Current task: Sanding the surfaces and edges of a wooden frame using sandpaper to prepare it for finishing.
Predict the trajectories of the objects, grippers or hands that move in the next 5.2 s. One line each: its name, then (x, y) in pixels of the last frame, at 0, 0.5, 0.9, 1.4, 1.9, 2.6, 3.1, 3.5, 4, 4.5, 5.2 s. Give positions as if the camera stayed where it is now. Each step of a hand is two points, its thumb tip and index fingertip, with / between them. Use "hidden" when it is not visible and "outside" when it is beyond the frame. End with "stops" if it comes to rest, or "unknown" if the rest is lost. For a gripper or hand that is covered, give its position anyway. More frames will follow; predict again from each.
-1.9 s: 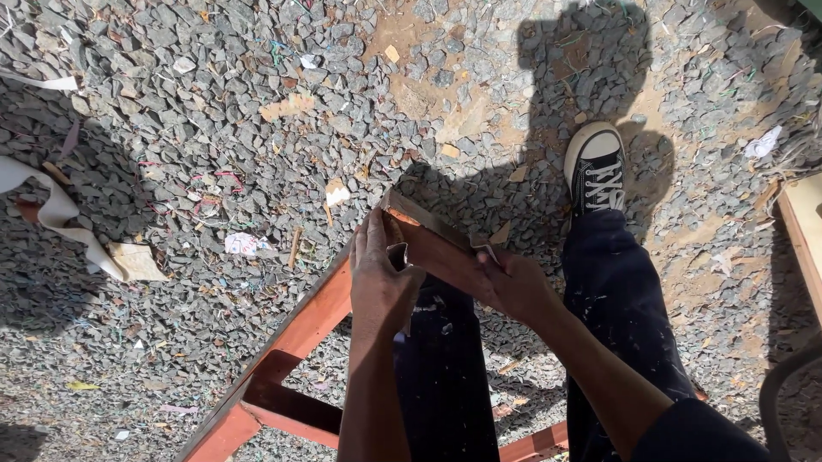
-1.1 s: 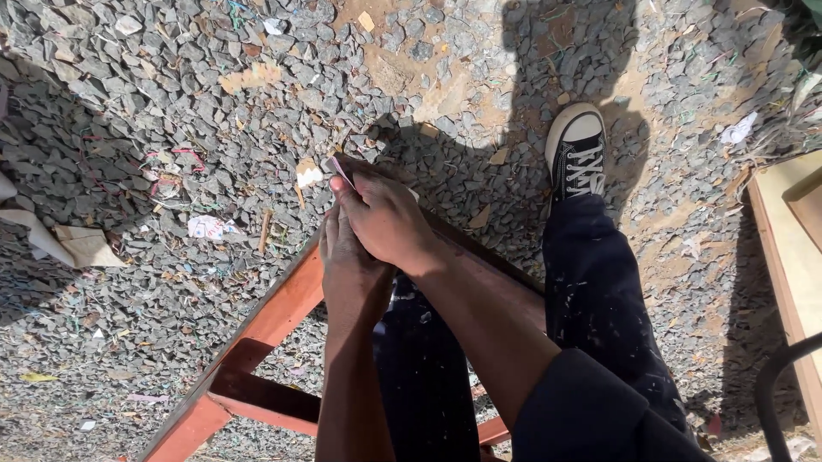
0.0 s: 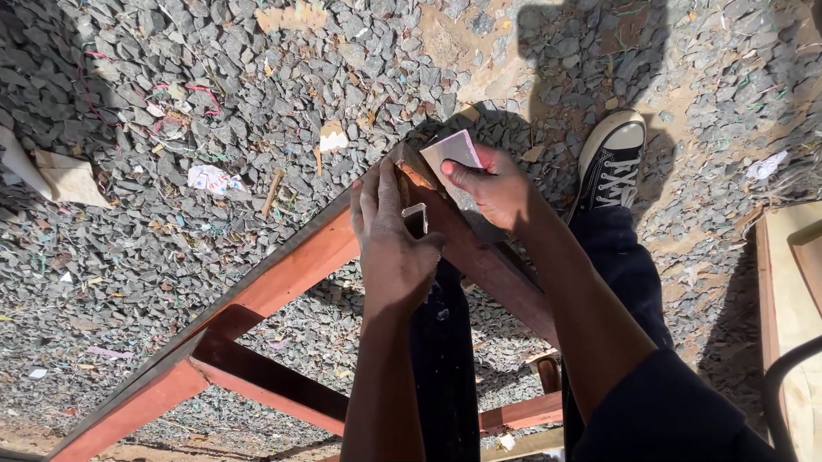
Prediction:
grey sandpaper sheet with pale backing: (453, 164) (439, 162) (430, 158) (443, 155) (421, 164) (436, 167) (417, 155) (425, 163) (470, 212) (429, 167) (430, 180)
folded brown sandpaper piece: (415, 219) (415, 219) (413, 217) (409, 217) (411, 217) (408, 216) (404, 215) (399, 211) (390, 204) (393, 212) (397, 211)
left hand: (430, 246)/(383, 159) (432, 245)/(388, 159) (436, 235)/(389, 151) (432, 240)/(389, 158) (429, 241)/(390, 160) (426, 243)/(389, 158) (426, 232)/(392, 154) (420, 240)/(390, 156) (409, 228)/(390, 154) (414, 239)/(393, 159) (414, 242)/(390, 157)
right hand: (464, 171)/(466, 158) (440, 179)/(431, 186) (431, 175)/(426, 175) (442, 197)/(428, 179) (408, 182)/(403, 169) (422, 174)/(416, 174) (415, 165)/(401, 155) (423, 180)/(413, 159) (473, 217)/(474, 193) (424, 172)/(413, 162) (437, 189)/(432, 187)

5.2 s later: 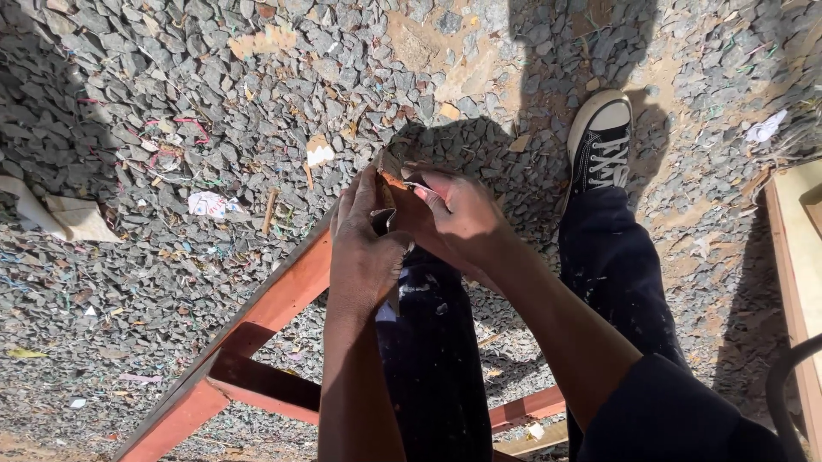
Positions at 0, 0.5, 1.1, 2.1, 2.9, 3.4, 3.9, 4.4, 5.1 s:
grey sandpaper sheet with pale backing: (416, 185) (420, 189) (425, 191) (450, 204) (356, 126) (447, 149) (417, 168) (432, 188) (413, 172)
right hand: (423, 193)/(420, 191) (417, 195)/(410, 161) (425, 206)/(417, 179) (456, 208)/(441, 189) (363, 140)/(353, 145) (478, 157)/(431, 116) (451, 203)/(393, 163) (434, 192)/(405, 174) (414, 177)/(400, 169)

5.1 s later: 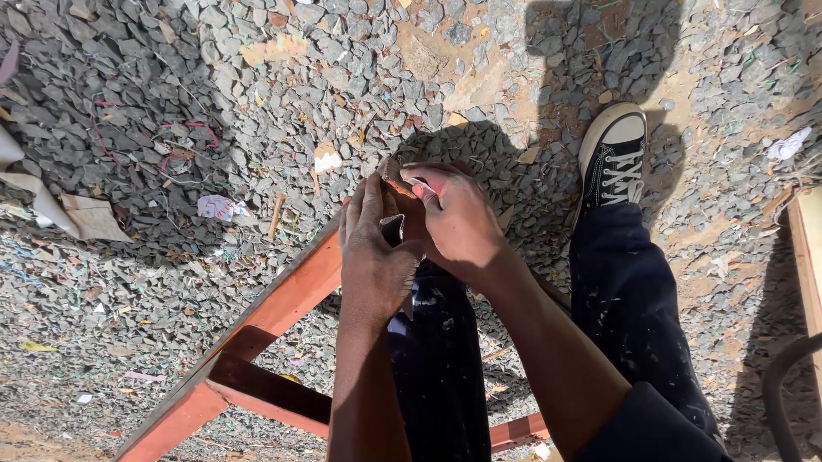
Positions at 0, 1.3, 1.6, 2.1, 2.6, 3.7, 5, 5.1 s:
grey sandpaper sheet with pale backing: (419, 184) (415, 184) (416, 177) (435, 205) (465, 213) (423, 167) (414, 169) (425, 184)
right hand: (419, 188)/(405, 180) (415, 193)/(406, 167) (418, 187)/(405, 168) (438, 210)/(428, 187) (472, 221)/(453, 208) (412, 178)/(414, 188) (413, 185)/(412, 185) (426, 195)/(425, 194)

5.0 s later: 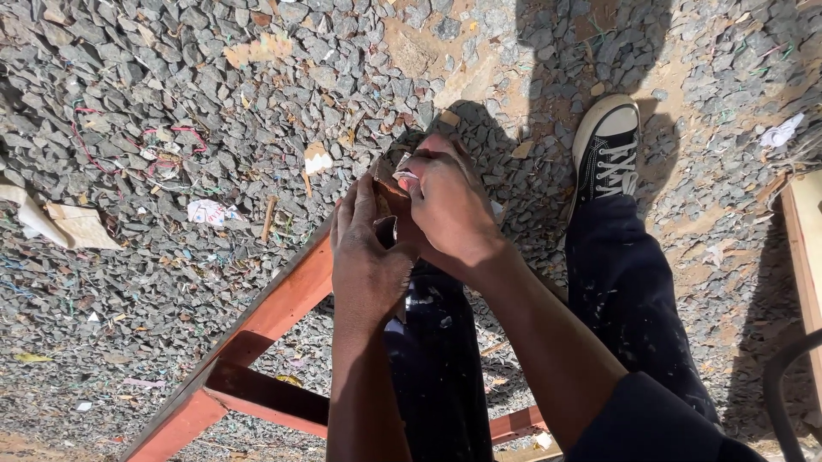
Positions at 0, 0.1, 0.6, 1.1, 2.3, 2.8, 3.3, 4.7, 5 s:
grey sandpaper sheet with pale backing: (406, 169) (417, 184) (406, 165) (453, 199) (429, 196) (386, 168) (433, 190) outside (519, 241)
folded brown sandpaper piece: (387, 231) (386, 230) (386, 231) (383, 231) (380, 231) (378, 228) (354, 218) outside (384, 266)
left hand: (406, 254)/(366, 178) (406, 255)/(365, 178) (407, 258)/(365, 177) (406, 259)/(365, 177) (397, 261)/(369, 177) (400, 252)/(361, 179) (390, 239)/(375, 171) outside/(330, 383) (397, 289)/(381, 243)
right hand: (405, 186)/(404, 186) (418, 195)/(418, 194) (407, 175)/(398, 174) (447, 208)/(439, 209) (419, 193)/(431, 214) (389, 172)/(374, 174) (432, 202)/(416, 196) outside (526, 251)/(528, 269)

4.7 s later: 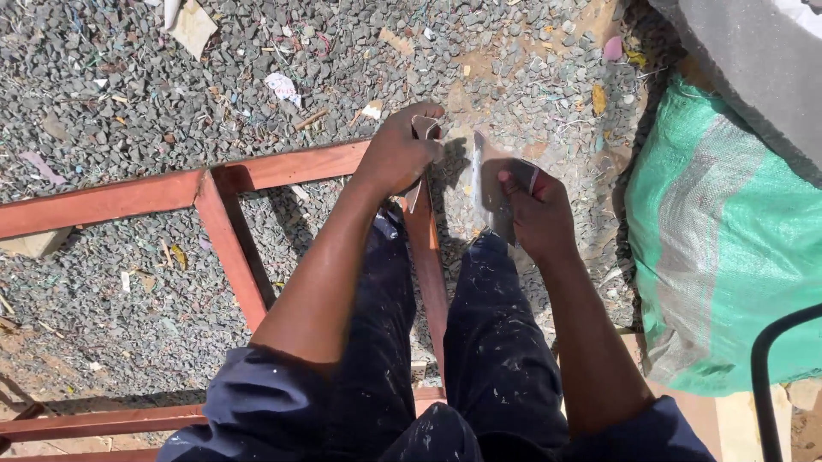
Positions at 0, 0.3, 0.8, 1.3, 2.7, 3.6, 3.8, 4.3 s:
grey sandpaper sheet with pale backing: (498, 184) (471, 175) (432, 213) (434, 232) (438, 199) (468, 132) (408, 117) (430, 218)
folded brown sandpaper piece: (423, 139) (413, 147) (366, 140) (406, 146) (400, 145) (315, 163) (338, 166) (384, 237)
left hand: (439, 154)/(441, 110) (415, 156)/(415, 140) (404, 163)/(408, 156) (401, 153)/(416, 136) (395, 161)/(409, 123) (309, 170)/(309, 146) (337, 180)/(333, 139) (396, 238)/(394, 227)
right hand: (504, 176)/(494, 182) (472, 179)/(465, 193) (431, 210)/(434, 208) (423, 245)/(435, 235) (439, 200)/(437, 202) (471, 141)/(470, 138) (406, 129)/(407, 118) (419, 242)/(416, 219)

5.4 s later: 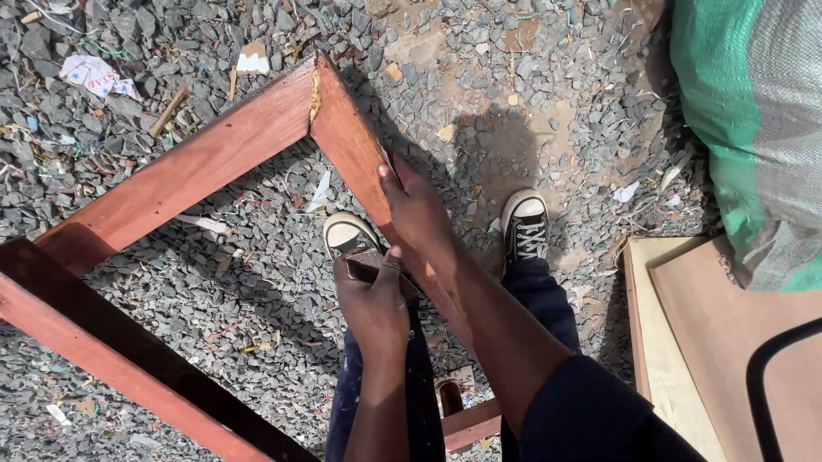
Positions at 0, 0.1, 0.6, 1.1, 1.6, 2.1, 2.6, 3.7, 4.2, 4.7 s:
grey sandpaper sheet with pale backing: (388, 160) (367, 122) (380, 140) (396, 189) (438, 233) (468, 276) (342, 92) (427, 223) (407, 194) (437, 231)
folded brown sandpaper piece: (366, 267) (363, 265) (356, 254) (361, 249) (368, 252) (352, 251) (311, 239) (408, 288) (424, 304) (395, 299)
left hand: (393, 254)/(369, 251) (396, 247)/(367, 244) (362, 248)/(371, 242) (365, 247)/(375, 231) (367, 251)/(376, 237) (351, 247)/(360, 230) (306, 238)/(312, 217) (401, 285)/(410, 273) (446, 280)/(429, 289) (420, 280)/(417, 286)
right hand: (378, 159)/(386, 142) (336, 128)/(355, 101) (375, 141)/(376, 122) (381, 190)/(397, 163) (436, 235)/(435, 232) (463, 276)/(467, 271) (327, 136)/(295, 82) (422, 237)/(424, 207) (401, 210)/(407, 183) (432, 238)/(429, 219)

